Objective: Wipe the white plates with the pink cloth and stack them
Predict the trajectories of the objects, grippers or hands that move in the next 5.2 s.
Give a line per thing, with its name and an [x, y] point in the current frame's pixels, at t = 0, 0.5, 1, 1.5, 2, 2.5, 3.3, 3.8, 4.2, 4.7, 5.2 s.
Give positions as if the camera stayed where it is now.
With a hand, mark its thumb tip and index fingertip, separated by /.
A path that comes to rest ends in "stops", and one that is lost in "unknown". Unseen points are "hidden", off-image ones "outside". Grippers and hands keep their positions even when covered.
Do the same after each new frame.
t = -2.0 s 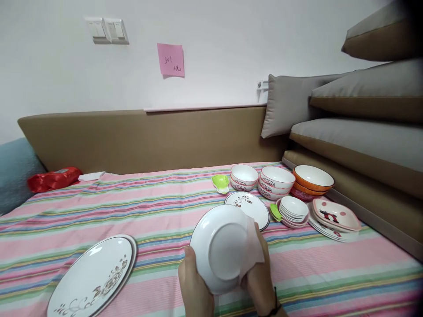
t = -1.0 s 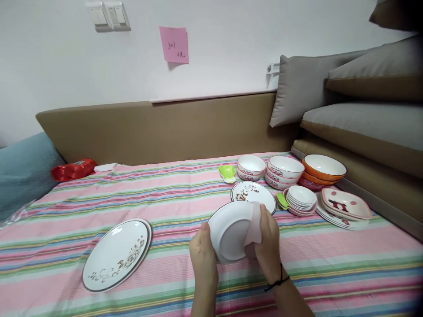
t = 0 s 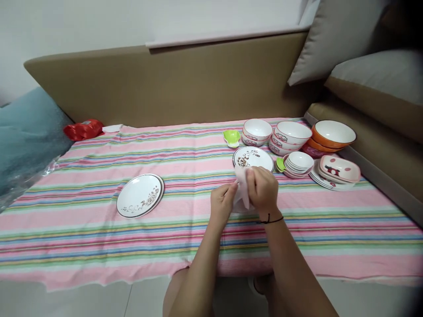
white floral plate with dark rim: [239, 199] [239, 192] [233, 197] [237, 187] [227, 181] [226, 180] [223, 183] [217, 178] [219, 181] [214, 179] [217, 182]
pink cloth: [242, 188] [258, 182] [237, 178] [258, 180] [251, 180] [244, 164] [230, 176] [225, 179] [226, 182] [222, 177] [222, 182]
left hand: [235, 182]/[234, 198] [218, 175]/[228, 183] [232, 184]/[230, 197] [213, 177]/[222, 186] [206, 173]/[216, 167] [206, 175]/[225, 169] [204, 176]/[223, 169] [194, 174]/[214, 165] [199, 175]/[218, 168] [193, 174]/[212, 167] [197, 175]/[219, 168]
right hand: [252, 170]/[249, 181] [263, 163]/[258, 178] [244, 174]/[244, 185] [269, 164]/[255, 172] [257, 165]/[244, 167] [242, 171]/[239, 156] [218, 185]/[210, 171] [231, 176]/[227, 162] [234, 174]/[230, 161] [220, 187]/[211, 171] [230, 177]/[224, 158]

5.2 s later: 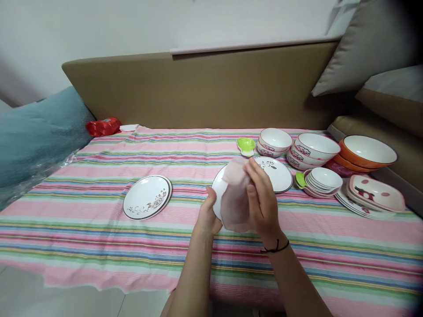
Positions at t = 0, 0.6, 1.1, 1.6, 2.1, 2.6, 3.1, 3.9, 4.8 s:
white floral plate with dark rim: [232, 192] [234, 197] [232, 195] [213, 181] [220, 182] [217, 182] [226, 185] [230, 192] [228, 189]
pink cloth: [238, 194] [235, 194] [233, 194] [227, 194] [237, 196] [241, 195] [239, 185] [237, 188] [242, 180]
right hand: [248, 188]/[243, 167] [227, 196]/[218, 178] [224, 198]/[216, 180] [229, 195]/[230, 173] [245, 184]/[244, 164] [242, 193]/[239, 177] [227, 196]/[229, 172] [219, 201]/[205, 188] [240, 190]/[233, 168]

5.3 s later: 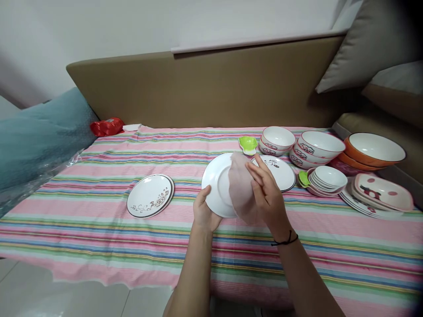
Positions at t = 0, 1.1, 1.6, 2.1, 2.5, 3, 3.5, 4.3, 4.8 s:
white floral plate with dark rim: [227, 184] [245, 202] [224, 181] [240, 193] [235, 190] [231, 186] [229, 187] [230, 184] [218, 178]
pink cloth: [244, 188] [256, 206] [240, 198] [251, 197] [243, 183] [238, 182] [233, 181] [245, 172] [236, 168]
left hand: [212, 184]/[223, 174] [237, 200]/[247, 194] [205, 181]/[214, 170] [228, 186]/[242, 182] [217, 180]/[234, 176] [208, 179]/[229, 173] [196, 182]/[222, 173] [205, 179]/[224, 171] [188, 179]/[203, 169]
right hand: [253, 183]/[246, 164] [275, 174]/[268, 184] [258, 181]/[250, 175] [259, 180]/[254, 161] [241, 185]/[238, 166] [233, 190]/[227, 169] [222, 205]/[206, 193] [230, 202]/[233, 174] [255, 200]/[242, 191]

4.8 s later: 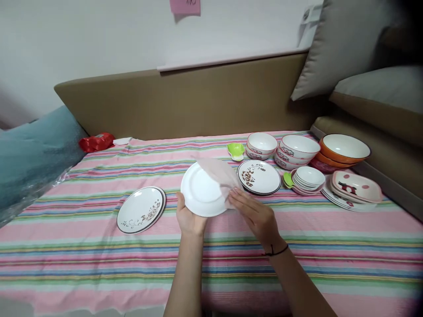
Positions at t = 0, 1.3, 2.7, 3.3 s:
white floral plate with dark rim: [207, 188] [253, 195] [249, 193] [260, 179]
pink cloth: [223, 176] [277, 249] stops
left hand: [178, 191]/[193, 179] [286, 227]/[282, 194] [243, 207]/[233, 186] [237, 197]/[235, 192]
right hand: [241, 207]/[229, 198] [271, 194]/[258, 182] [266, 204]/[268, 194] [274, 190]/[277, 187]

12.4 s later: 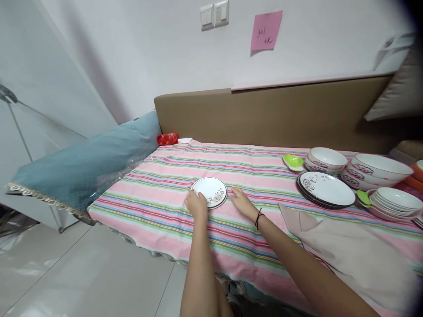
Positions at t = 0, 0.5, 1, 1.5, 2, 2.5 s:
pink cloth: [354, 260] [354, 260] [354, 260] [339, 245] [339, 230] [349, 229]
white floral plate with dark rim: [209, 192] [209, 191] [257, 184] [273, 183] [267, 181] [292, 196]
left hand: [198, 193]/[195, 190] [199, 197]/[192, 187] [239, 179]/[235, 170] [253, 178]/[260, 171] [250, 176]/[255, 170] [273, 184]/[279, 181]
right hand: [230, 195]/[225, 188] [223, 194]/[223, 187] [270, 185]/[269, 183] [318, 217]/[318, 214] [339, 196]/[343, 203] [321, 195]/[317, 194]

